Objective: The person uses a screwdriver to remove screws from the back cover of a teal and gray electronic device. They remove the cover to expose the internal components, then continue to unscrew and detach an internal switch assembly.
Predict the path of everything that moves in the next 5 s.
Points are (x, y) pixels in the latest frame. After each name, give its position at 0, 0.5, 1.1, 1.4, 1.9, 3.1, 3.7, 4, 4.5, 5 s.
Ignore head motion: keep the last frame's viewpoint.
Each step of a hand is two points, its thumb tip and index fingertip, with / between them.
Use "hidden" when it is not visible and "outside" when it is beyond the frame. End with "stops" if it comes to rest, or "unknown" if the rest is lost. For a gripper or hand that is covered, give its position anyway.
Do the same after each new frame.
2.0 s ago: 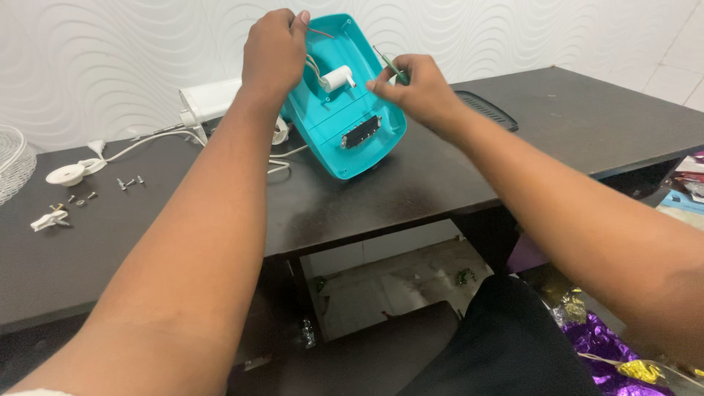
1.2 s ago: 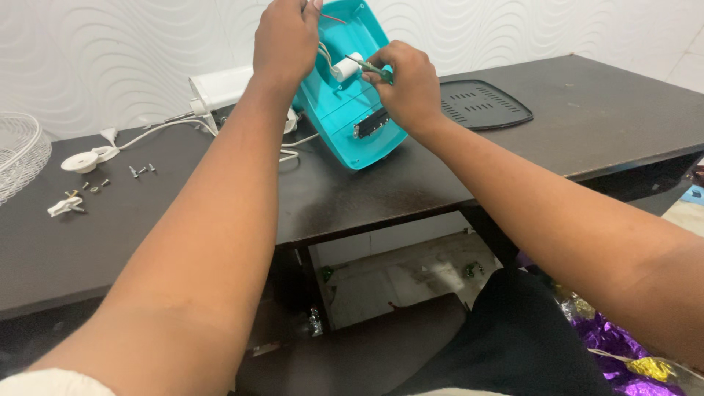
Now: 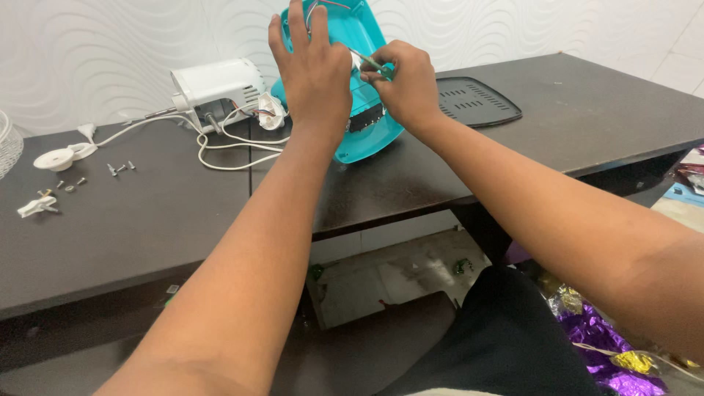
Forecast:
teal plastic fan base: (356, 92) (358, 90) (359, 90) (359, 91) (360, 91) (339, 79) (350, 78) (349, 80) (341, 78) (341, 78)
green-handled screwdriver: (375, 65) (389, 52) (383, 60) (374, 68) (376, 58) (516, 87) (519, 88) (520, 87) (522, 88) (515, 86)
white cylindrical capacitor: (354, 61) (355, 59) (354, 57) (352, 58) (353, 59) (327, 58) (343, 56) (345, 57) (347, 51) (347, 51)
left hand: (325, 67)/(331, 70) (327, 65)/(331, 71) (329, 69)/(331, 73) (328, 70)/(331, 74) (326, 71)/(329, 75) (315, 82)/(304, 74) (325, 65)/(318, 72) (319, 63)/(317, 73) (335, 72)/(320, 52) (349, 124)/(340, 86)
right hand: (363, 74)/(370, 67) (367, 77)/(369, 71) (367, 72)/(367, 64) (366, 74)/(363, 64) (366, 73)/(365, 65) (496, 111)/(499, 103) (497, 114)/(499, 104) (499, 112)/(501, 104) (500, 110)/(501, 101) (497, 95)/(501, 102)

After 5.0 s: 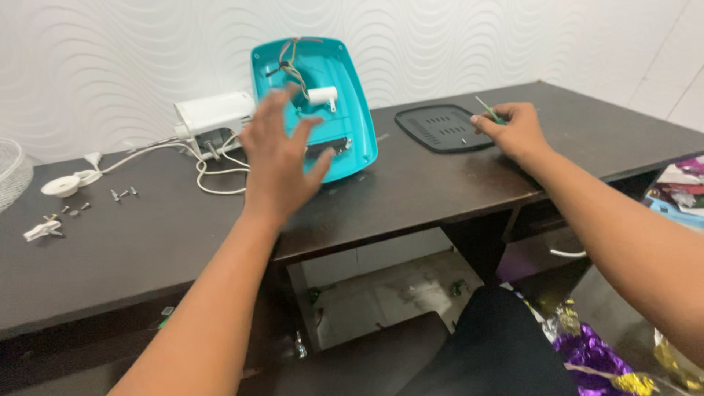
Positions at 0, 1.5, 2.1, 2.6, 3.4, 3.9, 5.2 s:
green-handled screwdriver: (491, 111) (375, 140) (375, 140) (373, 131) stops
left hand: (330, 154)/(319, 120) (289, 157)/(273, 139) (294, 119)/(285, 119) (295, 116)/(291, 111) (299, 123)/(288, 115) (300, 123)/(289, 116) (290, 120)/(286, 114)
right hand: (474, 120)/(479, 126) (382, 138)/(374, 141) (380, 141)/(375, 141) (379, 134)/(374, 134) stops

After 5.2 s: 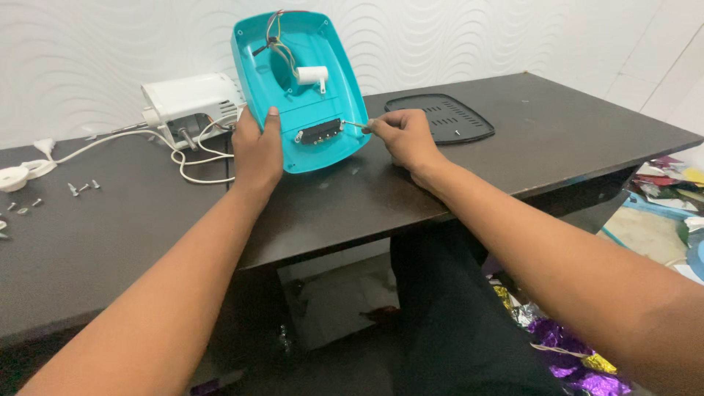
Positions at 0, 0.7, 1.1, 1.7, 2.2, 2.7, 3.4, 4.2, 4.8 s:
right hand: (371, 123)/(363, 133) (369, 122)/(367, 130) (370, 120)/(367, 129) (366, 119)/(362, 128) (364, 123)/(361, 133) (360, 126)/(358, 132) (358, 124)/(357, 120) (355, 130)/(353, 121) (361, 125)/(351, 120)

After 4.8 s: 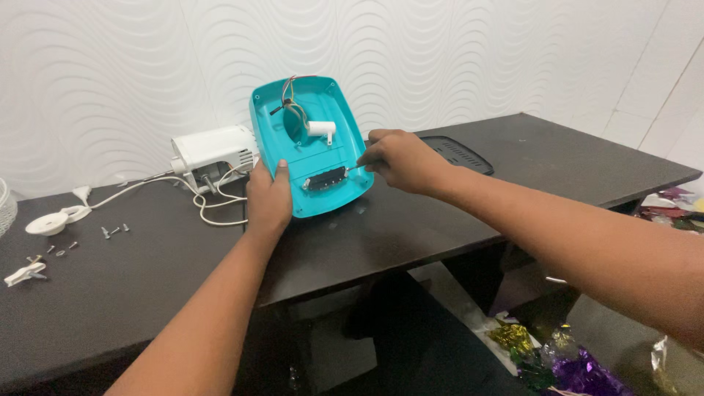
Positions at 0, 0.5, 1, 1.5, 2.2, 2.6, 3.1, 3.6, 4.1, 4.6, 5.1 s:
green-handled screwdriver: (363, 166) (374, 180) (380, 175) (377, 175) (374, 173) (366, 171) (372, 171) (373, 173) (372, 172) stops
left hand: (280, 162)/(278, 152) (282, 162)/(284, 154) (283, 160)/(282, 152) (281, 159)/(281, 151) (283, 161)/(285, 154) (283, 160)/(284, 156) (338, 193)/(328, 160) (327, 196)/(319, 182) stops
right hand: (369, 170)/(359, 166) (377, 186)/(370, 179) (378, 183)/(371, 171) (373, 182)/(367, 171) (376, 175)/(370, 170) (376, 178)/(360, 172) (373, 174)/(370, 170) (374, 170)/(373, 178) (371, 169)/(370, 177) (371, 176)/(366, 167) (368, 169)/(375, 171)

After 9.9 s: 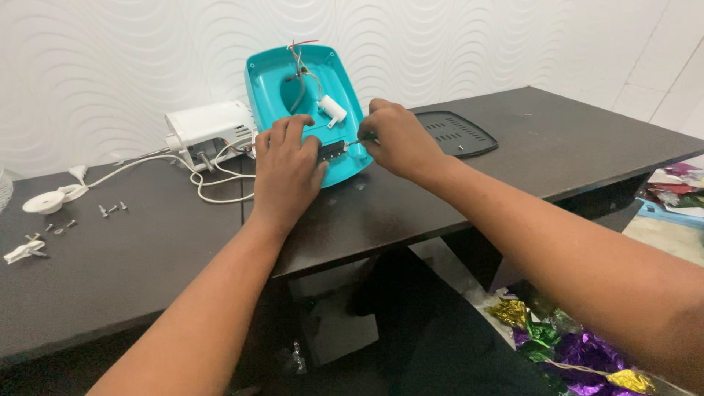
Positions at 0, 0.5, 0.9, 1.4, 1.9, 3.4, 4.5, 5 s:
green-handled screwdriver: (363, 140) (363, 141) (367, 139) (366, 141) (376, 130) (349, 139) (486, 123) (487, 123)
small silver screw: hidden hidden hidden (346, 145) (346, 143) hidden (476, 137) (478, 139)
right hand: (364, 145)/(361, 140) (359, 144)/(365, 138) (358, 145)/(369, 139) (368, 145)/(369, 139) (364, 147)/(378, 146) (345, 143)/(353, 139) (478, 137)/(481, 136) (480, 137)/(485, 132)

